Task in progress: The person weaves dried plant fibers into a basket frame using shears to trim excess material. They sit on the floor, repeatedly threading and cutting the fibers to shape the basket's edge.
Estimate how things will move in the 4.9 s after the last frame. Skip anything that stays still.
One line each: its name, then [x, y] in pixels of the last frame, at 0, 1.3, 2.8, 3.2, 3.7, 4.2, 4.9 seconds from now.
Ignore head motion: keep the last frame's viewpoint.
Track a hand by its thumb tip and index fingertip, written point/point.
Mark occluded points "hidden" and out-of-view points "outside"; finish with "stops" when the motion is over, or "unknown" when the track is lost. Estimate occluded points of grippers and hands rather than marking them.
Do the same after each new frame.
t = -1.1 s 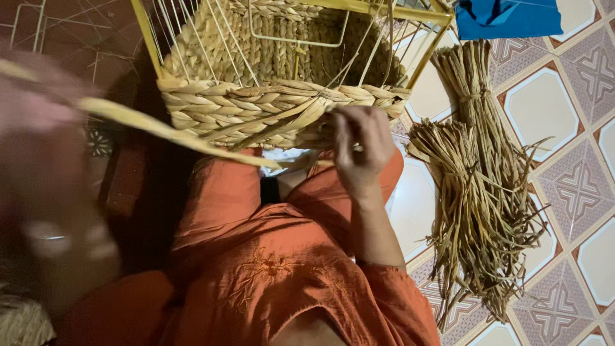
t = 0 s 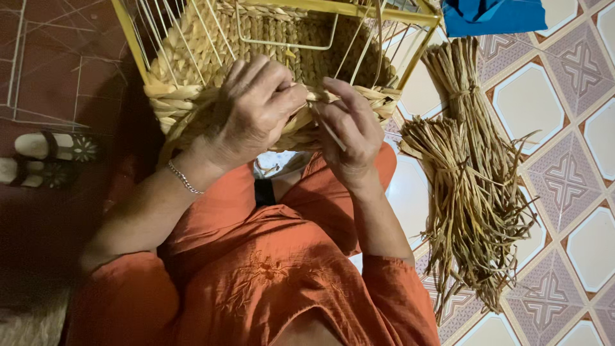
long dried fiber strand: [187, 127] [199, 56] [239, 186] [324, 68] [303, 69] [239, 61] [157, 105]
left hand: [298, 96]/[297, 94] [288, 104]/[293, 88] [262, 84]/[272, 62] [246, 84]/[245, 78] [237, 85]/[241, 81] [181, 84]/[195, 89] outside/[46, 90]
right hand: [315, 109]/[322, 106] [305, 82]/[315, 66] [293, 91]/[296, 73] [348, 80]/[352, 78] [358, 101]/[408, 88] [390, 88]/[386, 74] [394, 87]/[420, 71]

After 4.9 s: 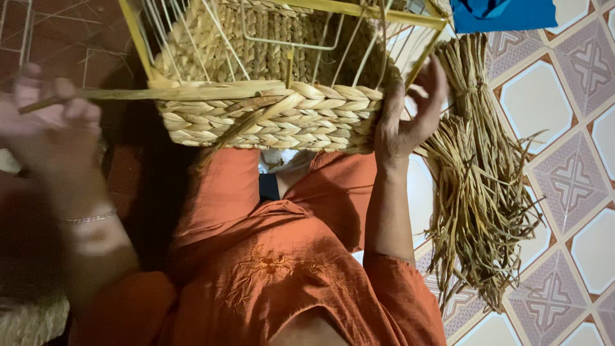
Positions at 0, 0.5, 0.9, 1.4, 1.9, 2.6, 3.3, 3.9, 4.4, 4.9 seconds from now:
woven basket with wire frame: [279, 67] [295, 66] [295, 61] [295, 62] [293, 58] [297, 61] [287, 63] [291, 69] [306, 67] [314, 67]
long dried fiber strand: [159, 94] [218, 90] [205, 82] [225, 88] [195, 58] [231, 81] [261, 100] [210, 94] [240, 81] [253, 89]
left hand: outside/[43, 76] [263, 145]/[240, 110] [251, 105]/[249, 100] [272, 111]/[275, 100] [246, 52]/[244, 50] [260, 91]/[258, 71] [259, 109]/[245, 105] [194, 98]/[169, 102] [205, 85]/[177, 107] [215, 87]/[192, 108]
right hand: [404, 79]/[432, 62] [311, 109]/[297, 70] [294, 115]/[286, 72] [296, 91]/[294, 75] [297, 91]/[289, 69] [274, 98]/[282, 74] [284, 93]/[289, 90] [346, 92]/[368, 73] [434, 95]/[427, 80] [424, 96]/[450, 88]

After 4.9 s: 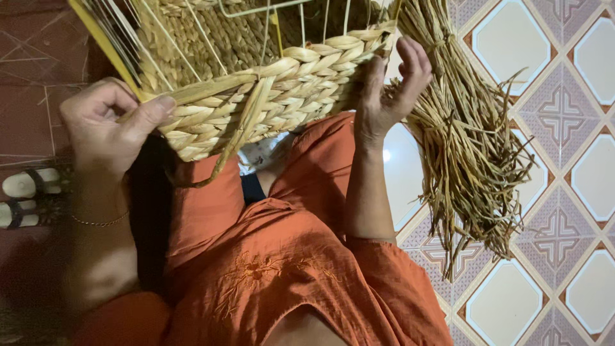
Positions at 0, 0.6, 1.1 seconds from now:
woven basket with wire frame: [258, 53] [249, 38] [247, 41]
long dried fiber strand: [200, 91] [183, 76] [169, 85]
left hand: [159, 98]/[142, 126] [142, 85]/[134, 107] [130, 94]/[107, 97]
right hand: [379, 57]/[403, 42] [352, 51]/[365, 38] [243, 47]/[247, 36]

